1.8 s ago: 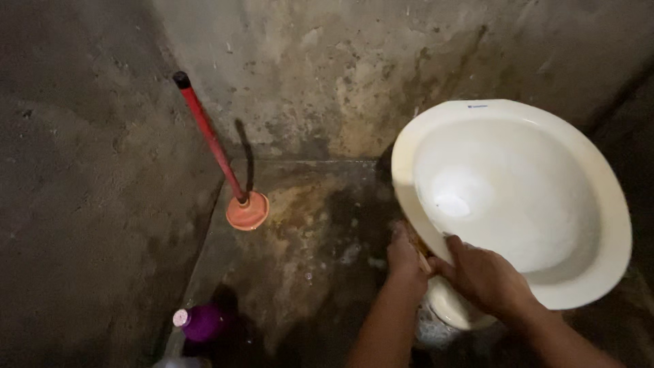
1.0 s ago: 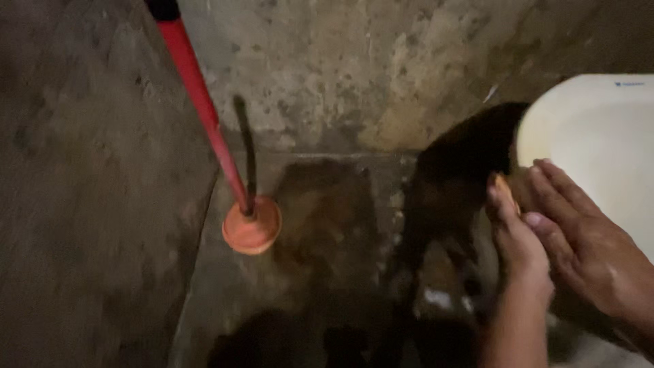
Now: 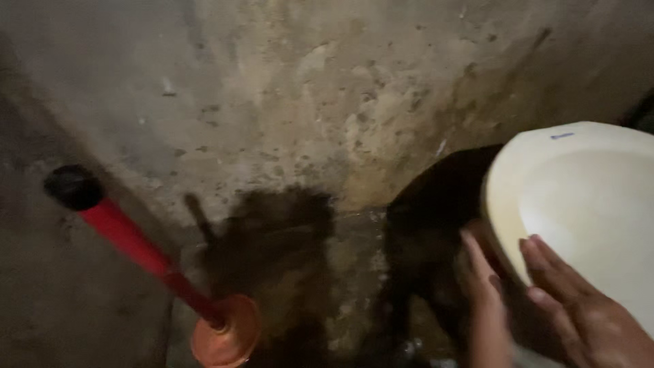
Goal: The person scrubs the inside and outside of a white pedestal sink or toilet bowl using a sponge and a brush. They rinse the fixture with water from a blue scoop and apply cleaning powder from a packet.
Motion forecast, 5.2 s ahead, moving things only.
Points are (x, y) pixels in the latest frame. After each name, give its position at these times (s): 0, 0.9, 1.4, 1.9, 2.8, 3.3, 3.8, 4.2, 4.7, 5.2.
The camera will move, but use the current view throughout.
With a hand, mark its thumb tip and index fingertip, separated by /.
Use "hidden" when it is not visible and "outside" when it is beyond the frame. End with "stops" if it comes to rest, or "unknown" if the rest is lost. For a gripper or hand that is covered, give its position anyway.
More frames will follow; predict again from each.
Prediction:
orange cleaning cloth: (467, 192) (460, 187) (500, 261) (514, 293) (498, 260) (488, 189) (508, 223) (539, 334) outside (544, 361)
left hand: (454, 202)/(473, 214) (458, 198)/(458, 191) (498, 262)/(502, 245) (466, 240)/(450, 223) (459, 197)/(470, 208) (444, 194)/(483, 206) (479, 201)/(484, 214) (492, 202)/(464, 203) (507, 232)/(455, 194) (524, 269)/(487, 225)
right hand: (533, 293)/(527, 245) (506, 286)/(507, 236) (530, 269)/(517, 236) (528, 297)/(536, 262) (523, 261)/(526, 246) (477, 195)/(507, 193) (506, 234)/(507, 248) (553, 319)/(544, 340) (601, 359)/(573, 360) (549, 339)/(534, 347)

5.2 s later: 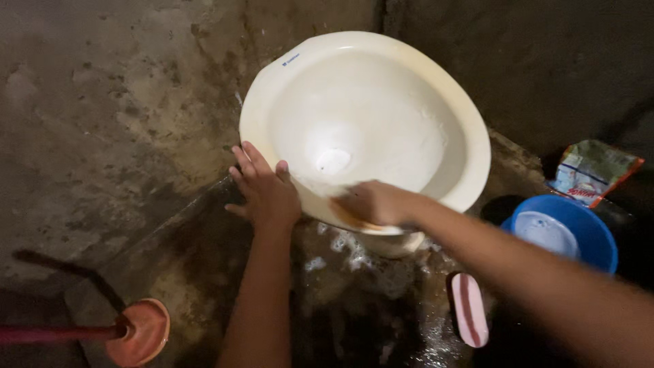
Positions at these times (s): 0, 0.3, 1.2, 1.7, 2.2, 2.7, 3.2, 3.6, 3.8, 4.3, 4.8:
orange cleaning cloth: (352, 215) (363, 212) (458, 162) (432, 173) (459, 136) (384, 45) (428, 70) (430, 93) (457, 119) (364, 39) (410, 57)
left hand: (282, 163)/(245, 147) (313, 184)/(274, 166) (318, 189)/(278, 169) (333, 187)/(267, 168) (293, 155)/(237, 141) (277, 133)/(233, 118) (272, 134)/(233, 114) (270, 137)/(230, 112) (269, 136)/(231, 110) (269, 139)/(232, 111) (267, 135)/(229, 105)
right hand: (341, 198)/(349, 208) (359, 215)/(371, 212) (450, 166)/(448, 165) (434, 167)/(447, 170) (449, 142)/(455, 107) (384, 66)/(387, 22) (421, 88)/(437, 48) (439, 101)/(445, 80) (445, 125)/(463, 84) (357, 45)/(380, 28) (400, 75)/(422, 52)

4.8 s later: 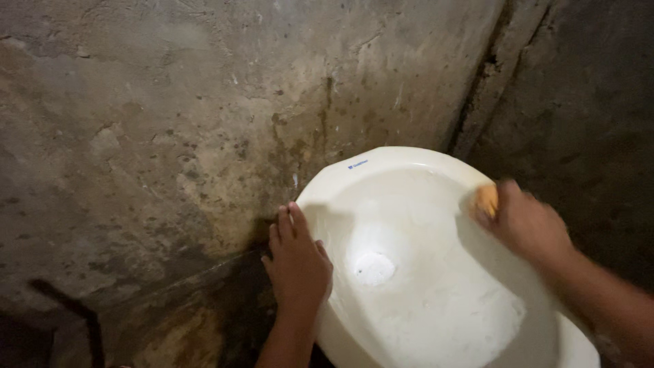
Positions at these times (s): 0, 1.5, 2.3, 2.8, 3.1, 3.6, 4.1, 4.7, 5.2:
orange cleaning cloth: (486, 201) (371, 161) (440, 209) (358, 218) (339, 230) (338, 223) (338, 232) (342, 266) (344, 251)
left hand: (318, 243)/(290, 203) (303, 236)/(283, 211) (306, 234)/(286, 209) (310, 233)/(290, 208) (313, 231)/(294, 207) (314, 231)/(292, 205) (319, 229)/(294, 204) (315, 230)/(295, 204) (320, 234)/(295, 205)
right hand: (473, 217)/(500, 200) (365, 157)/(380, 154) (458, 219)/(437, 199) (361, 214)/(367, 203) (346, 223)/(349, 214) (338, 226)/(341, 227) (342, 231)/(341, 229) (345, 248)/(341, 254) (349, 242)/(345, 240)

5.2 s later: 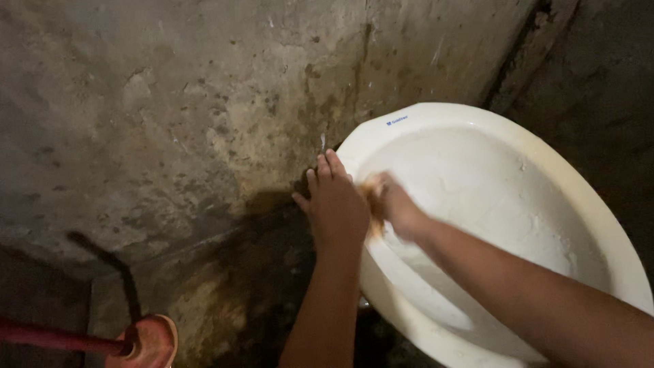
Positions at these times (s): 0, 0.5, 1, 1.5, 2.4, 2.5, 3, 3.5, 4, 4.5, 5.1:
orange cleaning cloth: (372, 202) (463, 151) (528, 273) (535, 306) (555, 279) (539, 305) (539, 248) (527, 242) (520, 175) (400, 315) (566, 367)
left hand: (353, 182)/(326, 151) (348, 176)/(325, 151) (346, 173)/(327, 148) (344, 178)/(324, 153) (432, 308)/(389, 268) (439, 311)/(396, 270) (459, 322)/(414, 275) (453, 315)/(411, 262) (362, 250)/(333, 211) (351, 240)/(338, 199) (353, 236)/(338, 199)
right hand: (378, 193)/(373, 191) (466, 188)/(437, 171) (518, 260)/(508, 255) (544, 308)/(522, 292) (555, 290)/(551, 272) (533, 305)/(541, 290) (538, 267)/(549, 221) (523, 251)/(527, 220) (525, 192)/(523, 167) (428, 328)/(416, 310) (472, 346)/(493, 354)

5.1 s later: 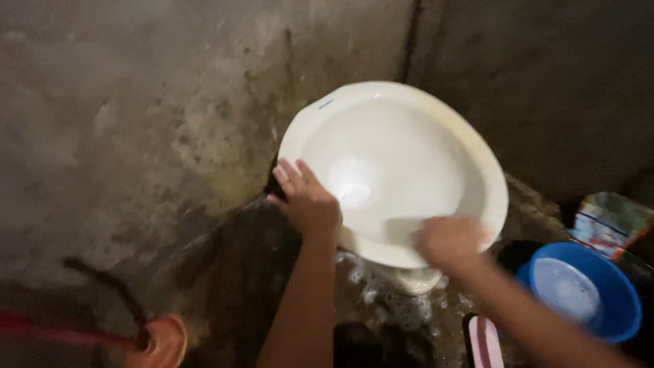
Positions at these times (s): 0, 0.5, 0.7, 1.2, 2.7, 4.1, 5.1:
orange cleaning cloth: (480, 236) (455, 192) (376, 220) (385, 198) (330, 176) (378, 153) (460, 219)
left hand: (314, 183)/(297, 159) (317, 186)/(291, 157) (318, 182)/(292, 152) (315, 179)/(291, 152) (309, 179)/(287, 150) (307, 175)/(285, 147) (302, 172)/(286, 144)
right hand: (418, 242)/(434, 245) (437, 214)/(438, 197) (384, 236)/(379, 232) (381, 210)/(376, 200) (346, 183)/(341, 181) (387, 170)/(383, 164) (461, 209)/(445, 200)

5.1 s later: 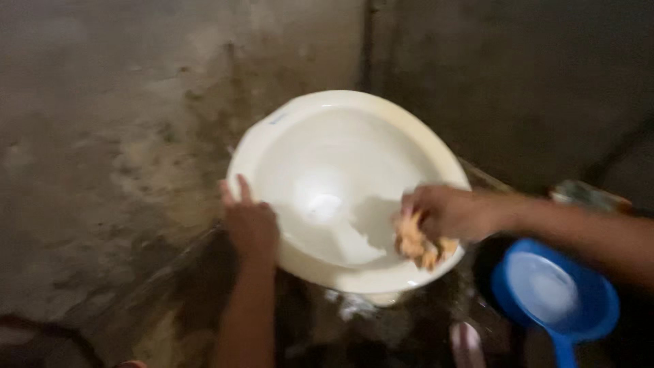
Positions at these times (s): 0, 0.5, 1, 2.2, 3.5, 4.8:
orange cleaning cloth: (421, 241) (568, 264) (508, 277) (525, 213) (415, 203) (298, 130)
blue plastic water scoop: (555, 292) (555, 292) (555, 292) (568, 298) (488, 63) (464, 21)
left hand: (258, 202)/(237, 175) (508, 267)/(514, 232) (531, 309)/(527, 285) (530, 211)/(528, 206) (414, 190)/(413, 186) (296, 99)/(297, 101)
right hand: (421, 230)/(405, 221) (570, 273)/(569, 261) (527, 324)/(522, 304) (597, 329)/(569, 349) (457, 178)/(463, 182) (462, 103)/(470, 109)

